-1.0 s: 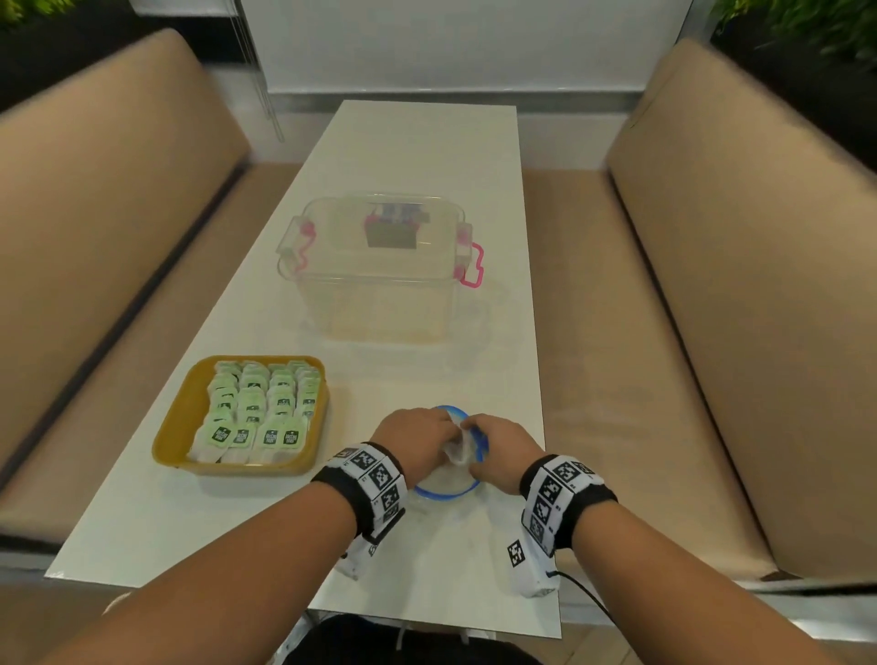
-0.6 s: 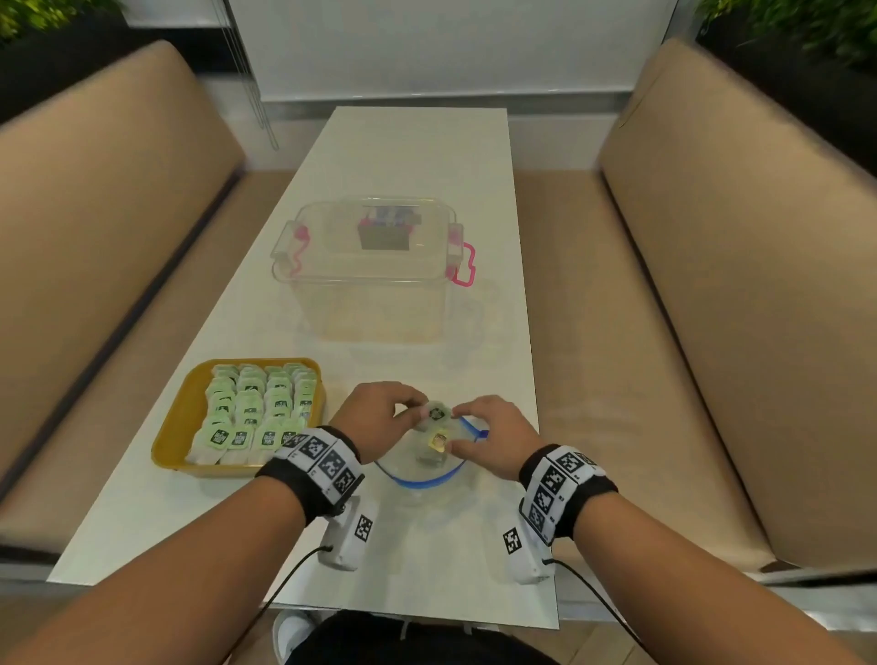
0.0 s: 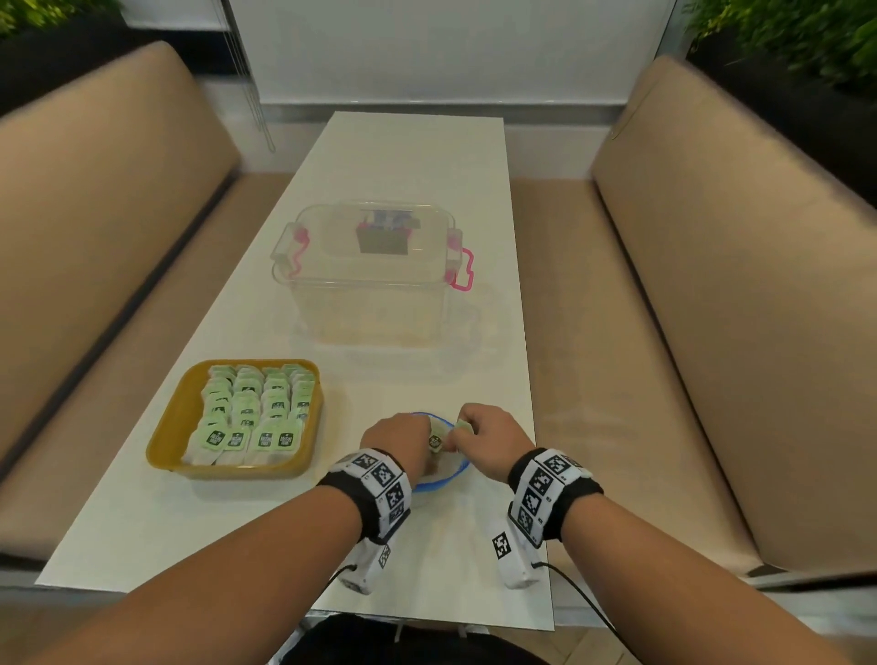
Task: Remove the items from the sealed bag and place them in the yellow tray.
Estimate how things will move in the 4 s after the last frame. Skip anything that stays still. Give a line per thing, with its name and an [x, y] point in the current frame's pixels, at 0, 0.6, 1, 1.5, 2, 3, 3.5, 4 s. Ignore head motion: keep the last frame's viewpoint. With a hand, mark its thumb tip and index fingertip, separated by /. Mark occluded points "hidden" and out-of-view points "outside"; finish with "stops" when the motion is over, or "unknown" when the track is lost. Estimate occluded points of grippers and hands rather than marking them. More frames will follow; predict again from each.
clear zip bag with blue seal: [438, 459] [362, 434] stops
small pale green packet: [434, 441] [397, 381] [311, 336] [257, 329] [231, 410] hidden hidden hidden
small pale green packet: [465, 426] [434, 392] [356, 359] [302, 330] [300, 344] [255, 362] [226, 417] hidden
left hand: [431, 456]/[421, 440] [412, 400]/[391, 392] [318, 351]/[313, 331] [249, 323]/[246, 324] [236, 410]/[235, 406] [248, 344]/[248, 345] [222, 429]/[227, 417] [248, 420]/[253, 401]
right hand: [451, 439]/[468, 442] [409, 399]/[408, 395] [323, 363]/[324, 361] [259, 335]/[269, 329] [293, 357]/[299, 354] [258, 378]/[262, 377] [294, 403]/[322, 368] [316, 391]/[333, 366]

